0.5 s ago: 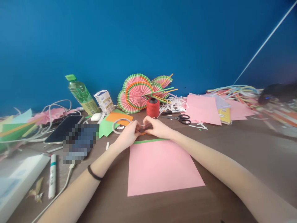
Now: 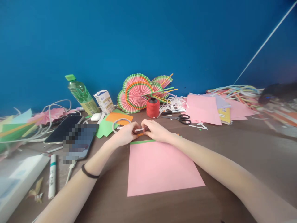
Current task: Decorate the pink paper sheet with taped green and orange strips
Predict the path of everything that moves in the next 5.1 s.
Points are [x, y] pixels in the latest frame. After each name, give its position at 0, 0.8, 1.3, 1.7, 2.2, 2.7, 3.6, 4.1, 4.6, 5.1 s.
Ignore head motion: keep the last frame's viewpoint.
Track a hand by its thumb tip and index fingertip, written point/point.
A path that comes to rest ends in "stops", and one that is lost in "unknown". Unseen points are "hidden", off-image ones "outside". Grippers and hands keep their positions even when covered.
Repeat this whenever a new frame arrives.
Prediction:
short orange paper strip: [141, 134] [141, 130] [143, 130] [144, 129] [141, 138] [142, 140] [143, 142] [148, 134] [148, 135] [146, 137]
white tape piece: [139, 129] [140, 124] [140, 125] [145, 117] [145, 135] [144, 138] [145, 137] [150, 133] [149, 132] [146, 136]
left hand: [137, 135]/[139, 132] [141, 136]/[140, 135] [145, 134]/[147, 131] [145, 134]/[145, 132] [147, 134]/[146, 136] [148, 136]/[151, 137] [148, 134]/[150, 136] [149, 139]/[150, 136] [149, 140]/[152, 134] [151, 134]/[152, 134]
right hand: [145, 132]/[143, 130] [145, 127]/[145, 125] [144, 125]/[147, 125] [147, 119]/[150, 119] [149, 135]/[145, 133] [146, 139]/[147, 134] [146, 137]/[148, 132] [150, 128]/[150, 125] [153, 128]/[151, 125] [151, 130]/[149, 127]

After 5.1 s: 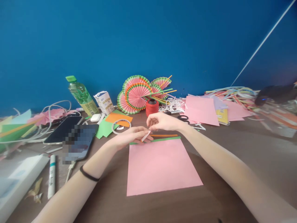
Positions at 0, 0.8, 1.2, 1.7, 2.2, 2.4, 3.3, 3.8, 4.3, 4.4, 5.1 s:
short orange paper strip: [145, 137] [142, 137] [139, 128] [141, 128] [142, 131] [142, 129] [143, 131] hidden hidden hidden hidden
long orange paper strip: [163, 136] [163, 136] [149, 135] [151, 131] [150, 126] [170, 134] [148, 132] [147, 133] stops
white tape piece: [146, 136] [142, 136] [140, 126] [142, 128] [143, 131] [143, 129] [144, 131] hidden hidden hidden hidden
left hand: [150, 134]/[151, 134] [147, 132]/[145, 134] [140, 128]/[138, 130] [141, 130]/[139, 131] [143, 132]/[141, 133] [142, 131]/[139, 130] [143, 133]/[143, 134] [144, 135]/[145, 136] stops
right hand: [150, 130]/[148, 127] [147, 128]/[148, 127] [152, 137]/[149, 133] [154, 131]/[151, 132] [151, 128]/[150, 127] [152, 127]/[150, 125] [151, 132]/[147, 127] [148, 135]/[148, 129] [148, 135]/[148, 129] [149, 135]/[148, 130] [150, 136]/[148, 134]

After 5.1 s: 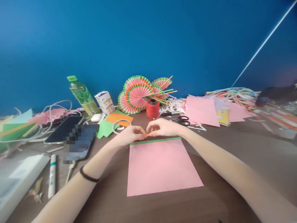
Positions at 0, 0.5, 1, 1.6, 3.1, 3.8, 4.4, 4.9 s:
short orange paper strip: hidden [141, 133] [136, 139] [135, 142] stops
long orange paper strip: [148, 135] [149, 132] [153, 128] [158, 137] stops
white tape roll: [122, 126] [122, 126] [122, 126] [122, 123] [139, 123] [140, 124] [138, 123] [134, 121]
left hand: [146, 137]/[146, 138] [143, 133]/[142, 136] [135, 129]/[138, 129] [125, 127]/[124, 129] [141, 127]/[143, 127] [136, 127]/[138, 132] [136, 125]/[139, 128] [131, 121]/[133, 126]
right hand: [151, 136]/[148, 134] [153, 132]/[150, 133] [158, 127]/[154, 126] [156, 127]/[159, 126] [146, 125]/[149, 123] [147, 125]/[150, 125] [147, 124]/[152, 124] [150, 120]/[154, 120]

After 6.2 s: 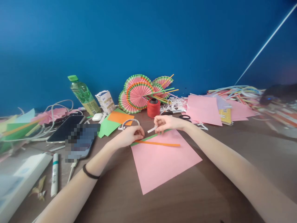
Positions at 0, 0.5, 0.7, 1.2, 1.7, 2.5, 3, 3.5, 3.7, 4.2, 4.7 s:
short orange paper strip: [141, 142] [145, 142] [143, 137] [142, 129] hidden hidden hidden hidden hidden hidden hidden
long orange paper strip: [163, 144] [165, 144] [164, 139] [153, 127] [154, 131] [151, 131] [153, 129] [149, 132] stops
white tape piece: [151, 130] [153, 131] [154, 130] [154, 123] [154, 124] [151, 125] [149, 126] [152, 130] stops
left hand: [143, 137]/[144, 137] [139, 141]/[139, 140] [138, 135]/[139, 137] [137, 129]/[139, 130] [139, 134]/[140, 137] [135, 137]/[140, 139] [138, 134]/[142, 137] stops
right hand: [156, 132]/[159, 126] [158, 131]/[160, 127] [158, 130]/[160, 127] [158, 127]/[160, 120] [158, 128]/[161, 122] [155, 128]/[157, 123] [153, 124]/[157, 124] [155, 128]/[157, 129] stops

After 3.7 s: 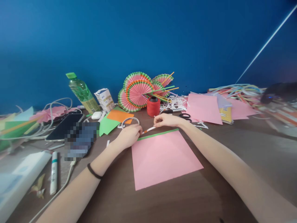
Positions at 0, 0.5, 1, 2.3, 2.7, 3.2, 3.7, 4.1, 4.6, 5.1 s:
long orange paper strip: [148, 130] [148, 130] [149, 130] [153, 128] [154, 127] [155, 127] [152, 129] stops
white tape roll: [130, 123] [130, 123] [130, 123] [130, 123] [130, 123] [130, 123] [135, 117] [137, 116] [141, 119] [140, 120]
left hand: [137, 132]/[141, 135] [138, 132]/[140, 136] [138, 132]/[141, 136] [144, 134]/[151, 130] [143, 134]/[152, 130] [140, 128]/[144, 122] [135, 121]/[135, 122] [140, 121]/[139, 122] [140, 124]/[143, 123] [140, 126]/[143, 128]
right hand: [155, 127]/[156, 127] [154, 128]/[156, 127] [154, 128]/[156, 127] [154, 128]/[157, 127] [154, 127]/[162, 127] [157, 126]/[165, 126] [153, 117]/[154, 121] [148, 121]/[140, 112] [149, 120]/[144, 119] [146, 123]/[148, 122]

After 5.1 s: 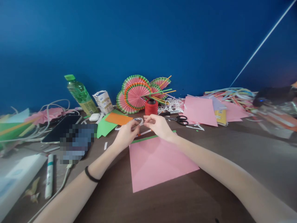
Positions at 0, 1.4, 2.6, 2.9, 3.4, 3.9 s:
short orange paper strip: [133, 138] [133, 138] [122, 142] stops
long orange paper strip: [148, 131] [148, 131] [154, 130] stops
white tape roll: [138, 122] [135, 121] [125, 126] stops
left hand: [138, 128]/[141, 130] [134, 122]/[135, 124] [149, 138]/[152, 131] stops
right hand: [144, 125]/[146, 124] [146, 123]/[148, 125] [159, 126]/[161, 128] stops

